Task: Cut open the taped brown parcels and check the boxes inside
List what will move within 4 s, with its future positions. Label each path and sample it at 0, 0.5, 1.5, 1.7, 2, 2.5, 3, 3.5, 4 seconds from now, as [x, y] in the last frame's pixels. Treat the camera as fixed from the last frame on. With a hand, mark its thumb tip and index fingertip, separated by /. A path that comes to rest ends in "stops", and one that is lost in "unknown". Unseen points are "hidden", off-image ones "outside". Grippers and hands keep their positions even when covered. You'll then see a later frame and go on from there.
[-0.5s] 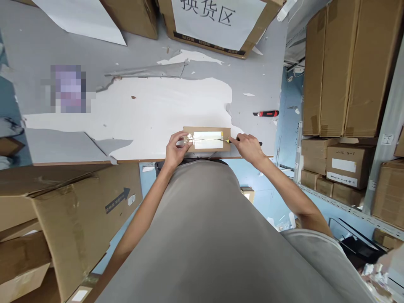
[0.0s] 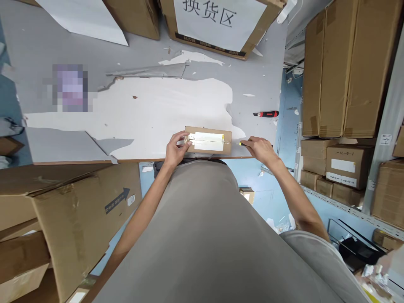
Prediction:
small taped brown parcel: [209, 141] [196, 142] [216, 134] [215, 134] stops
yellow and black utility knife: [247, 144] [226, 149] [217, 143] [208, 147] [208, 149] [205, 156] [239, 136] [234, 145] [231, 140]
left hand: [190, 142]/[188, 134] [172, 142]/[168, 134] [199, 130]/[198, 127] [198, 130]/[198, 127] [200, 129]/[198, 127] [198, 129]/[198, 128] [198, 122]/[198, 122] [209, 127]/[202, 123] [209, 128]/[202, 123]
right hand: [248, 146]/[241, 143] [220, 141]/[223, 146] [218, 145]/[216, 138] [209, 152]/[207, 143] [208, 153]/[208, 144] [211, 163]/[210, 161] [237, 137]/[235, 135] [233, 149]/[231, 144] [234, 149]/[233, 141]

